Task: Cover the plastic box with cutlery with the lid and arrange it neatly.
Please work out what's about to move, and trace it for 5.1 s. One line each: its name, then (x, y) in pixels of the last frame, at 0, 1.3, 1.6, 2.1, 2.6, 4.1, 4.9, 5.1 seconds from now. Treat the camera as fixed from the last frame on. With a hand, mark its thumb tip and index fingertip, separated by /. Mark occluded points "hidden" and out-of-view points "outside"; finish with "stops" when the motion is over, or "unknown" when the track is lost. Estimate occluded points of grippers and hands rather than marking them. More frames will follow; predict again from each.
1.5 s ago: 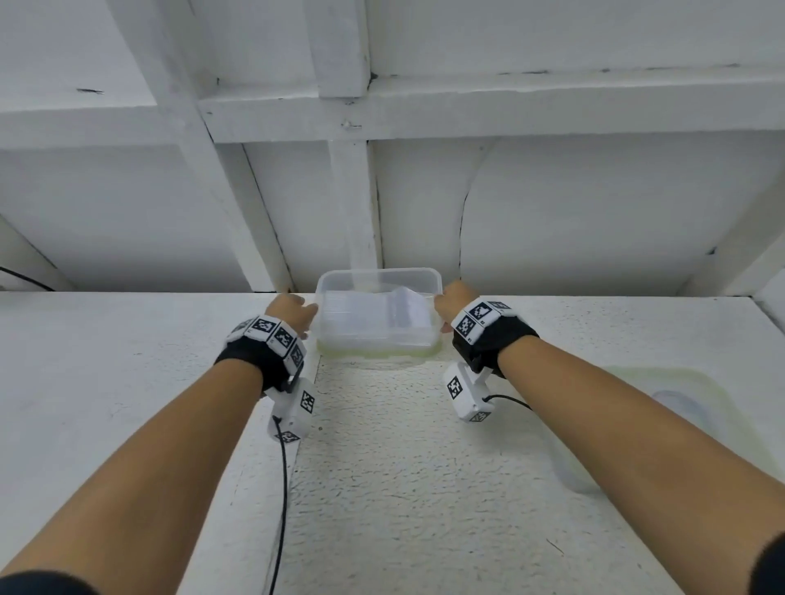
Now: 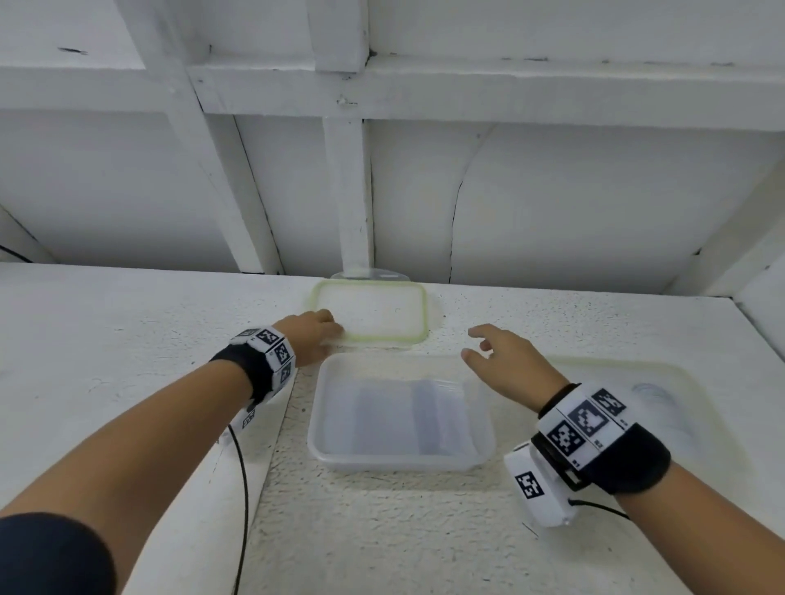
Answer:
clear plastic box with cutlery: (400, 413) (400, 413) (400, 413) (400, 413) (400, 413) (400, 413) (374, 298) (373, 298)
clear lid with green rim: (370, 312) (400, 397) (401, 400) (399, 402) (400, 401) (402, 401) (374, 285) (373, 284)
left hand: (334, 344)/(341, 327) (317, 368)/(318, 377) (320, 370)/(320, 378) (319, 377)/(317, 385) (333, 377)/(323, 363) (340, 374)/(323, 351) (322, 270)/(316, 286) (317, 272)/(311, 287)
right hand: (461, 347)/(465, 328) (480, 383)/(489, 387) (479, 389)/(491, 366) (481, 389)/(500, 418) (468, 393)/(478, 400) (447, 374)/(461, 334) (433, 281)/(446, 289) (434, 281)/(442, 285)

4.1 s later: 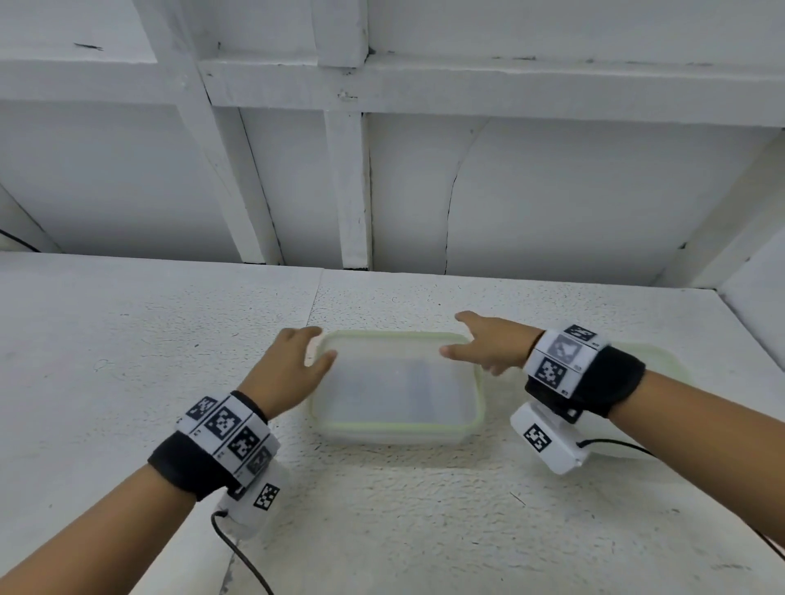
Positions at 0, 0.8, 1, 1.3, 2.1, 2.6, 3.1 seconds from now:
clear plastic box with cutlery: (397, 396) (371, 284) (371, 285) (379, 282) stops
clear lid with green rim: (397, 380) (371, 272) (371, 272) (378, 272) stops
larger lidded plastic box with white cutlery: (619, 399) (619, 399) (619, 399) (619, 399) (605, 399) (410, 357) (365, 350)
left hand: (338, 352)/(322, 332) (322, 258)/(316, 273) (317, 260)/(311, 275) (358, 245)/(353, 239) (542, 374)/(513, 342) (351, 335)/(345, 325) (313, 332)/(308, 322)
right hand: (440, 352)/(454, 317) (428, 269)/(441, 278) (429, 270)/(437, 274) (464, 275)/(468, 261) (635, 376)/(654, 347) (467, 338)/(470, 315) (421, 335)/(427, 315)

